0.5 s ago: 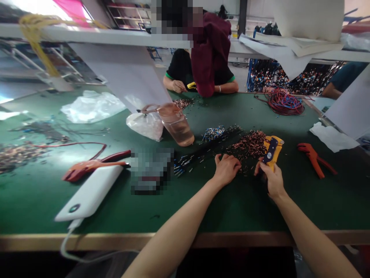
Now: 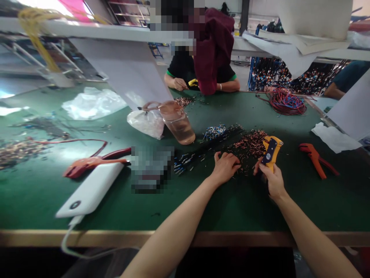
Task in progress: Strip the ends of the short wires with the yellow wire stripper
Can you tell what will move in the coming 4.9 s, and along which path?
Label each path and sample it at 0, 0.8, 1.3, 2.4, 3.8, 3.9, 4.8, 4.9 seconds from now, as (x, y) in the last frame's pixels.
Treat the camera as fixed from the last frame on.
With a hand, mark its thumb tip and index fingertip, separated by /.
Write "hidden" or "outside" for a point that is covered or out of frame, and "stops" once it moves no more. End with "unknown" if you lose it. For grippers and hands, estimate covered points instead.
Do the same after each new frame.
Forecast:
yellow wire stripper: (269, 157) (262, 159) (269, 155) (273, 153) (254, 163) stops
left hand: (238, 165)/(239, 166) (238, 162)/(238, 164) (237, 157)/(239, 157) (249, 168)/(248, 168) (237, 165)/(238, 159) (239, 166)/(240, 159) (240, 163)/(242, 161) (241, 165)/(242, 163)
right hand: (258, 163)/(259, 161) (253, 167)/(253, 163) (259, 162)/(259, 159) (263, 159)/(264, 156) (245, 176)/(243, 167) (245, 177)/(243, 168) (246, 173)/(243, 165) (246, 172)/(244, 165)

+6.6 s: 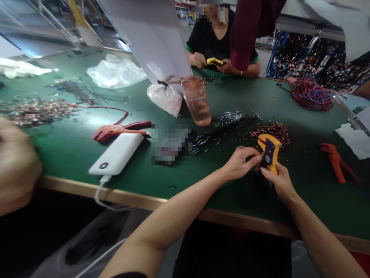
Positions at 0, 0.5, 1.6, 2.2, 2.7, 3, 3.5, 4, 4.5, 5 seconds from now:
yellow wire stripper: (268, 159) (268, 160) (287, 153) (306, 149) (305, 150) (302, 150) (303, 150) (304, 150) stops
short black wire: (261, 157) (261, 157) (255, 152) hidden hidden hidden hidden hidden hidden hidden
left hand: (262, 157)/(260, 165) (261, 158)/(260, 165) (254, 153)/(256, 154) (250, 154)/(249, 143) (252, 138)/(258, 135) (242, 133)/(246, 130) (264, 151)/(265, 145) (253, 130)/(257, 128) (258, 148)/(260, 150) (251, 131)/(253, 130)
right hand: (259, 168)/(259, 167) (260, 168)/(261, 170) (273, 160)/(272, 158) (293, 153)/(291, 149) (293, 150)/(292, 148) (289, 150)/(289, 149) (291, 150)/(290, 149) (292, 151)/(292, 149) stops

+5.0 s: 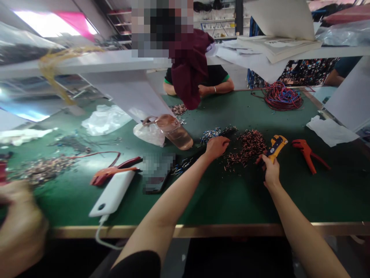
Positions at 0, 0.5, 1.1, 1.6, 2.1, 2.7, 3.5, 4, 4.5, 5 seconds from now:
yellow wire stripper: (273, 152) (275, 152) (276, 152) (276, 153) (257, 156) (247, 165) (252, 164) (247, 164) (241, 168) (243, 166)
short black wire: hidden hidden hidden hidden (239, 160) (234, 162) (237, 164) (230, 162) (231, 164) (235, 167)
left hand: (227, 144)/(230, 143) (239, 144)/(239, 144) (240, 152)/(245, 152) (231, 147)/(236, 143) (239, 162)/(238, 159) (234, 161)/(231, 161) (236, 162)/(237, 167) (230, 160)/(231, 164) (232, 163)/(233, 168) (235, 166)/(235, 171)
right hand: (262, 155)/(264, 153) (263, 154)/(266, 152) (266, 153)/(268, 152) (264, 154)/(266, 152) (247, 165)/(246, 160) (239, 177)/(237, 168) (243, 175)/(248, 174) (238, 175)/(240, 171) (232, 179)/(236, 176) (237, 176)/(238, 174)

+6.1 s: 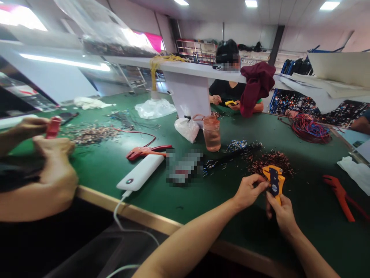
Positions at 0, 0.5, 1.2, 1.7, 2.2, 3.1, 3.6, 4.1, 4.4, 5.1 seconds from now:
yellow wire stripper: (275, 188) (276, 185) (275, 186) (276, 187) (295, 182) (325, 184) (321, 184) (313, 182) (298, 179) (286, 181)
short black wire: hidden hidden hidden hidden hidden hidden hidden (277, 177) (271, 179) (271, 181)
left hand: (269, 182)/(267, 188) (268, 176)/(264, 182) (272, 182)/(267, 189) (271, 184)/(269, 191) (258, 177)/(258, 169) (266, 168)/(269, 167) (276, 178)/(276, 177) (279, 178)/(277, 177) (275, 181)/(267, 178) (275, 183)/(269, 183)
right hand: (266, 193)/(269, 205) (268, 191)/(267, 194) (266, 193)/(265, 199) (266, 192)/(269, 210) (284, 183)/(282, 182) (312, 181)/(310, 179) (308, 180)/(307, 179) (300, 180)/(300, 180) (287, 183)/(286, 180) (276, 192)/(274, 183)

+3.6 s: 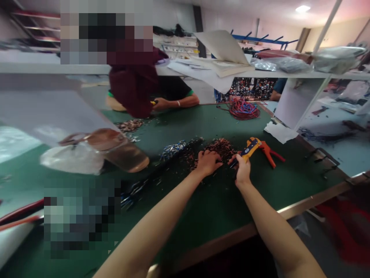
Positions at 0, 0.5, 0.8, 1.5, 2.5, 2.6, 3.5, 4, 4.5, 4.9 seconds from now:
yellow wire stripper: (247, 152) (242, 153) (229, 157) (216, 165) (210, 171) (209, 171) (212, 173) (211, 173) (242, 154) (246, 153)
short black wire: hidden (217, 163) (208, 169) (205, 172) (201, 169) (202, 169) (204, 173) (204, 174) hidden hidden
left hand: (221, 164)/(221, 162) (217, 163)/(217, 163) (210, 169)/(206, 170) (207, 172)/(206, 174) (199, 169)/(201, 174) (200, 169)/(203, 174) (205, 173)/(205, 176) (204, 173)/(205, 177) (196, 168)/(198, 167) (207, 163)/(211, 161)
right hand: (237, 154)/(239, 153) (231, 157)/(234, 157) (219, 166)/(221, 163) (208, 180)/(208, 172) (199, 186)/(203, 182) (198, 187)/(203, 183) (201, 184)/(209, 192) (201, 183)/(211, 194) (231, 157)/(235, 156) (235, 155)/(238, 154)

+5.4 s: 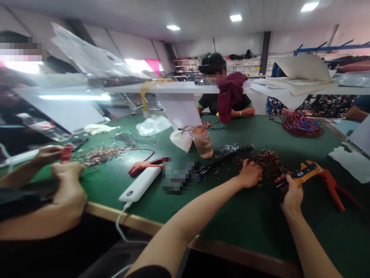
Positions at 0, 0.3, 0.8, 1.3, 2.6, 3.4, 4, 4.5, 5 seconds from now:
yellow wire stripper: (301, 175) (289, 177) (271, 179) (268, 182) (266, 180) (270, 182) (263, 179) stops
left hand: (260, 179)/(260, 180) (255, 175)/(256, 176) (250, 176)/(251, 176) (252, 180)/(257, 179) (249, 178)/(251, 181) (245, 173)/(246, 176) (244, 171)/(246, 175) (249, 175)/(252, 178) (253, 179)/(255, 182)
right hand: (286, 174)/(290, 173) (276, 177)/(279, 176) (260, 189)/(263, 187) (259, 193)/(262, 193) (256, 188)/(256, 186) (260, 189)/(261, 187) (253, 186)/(255, 183) (250, 188)/(252, 188) (251, 189)/(253, 188)

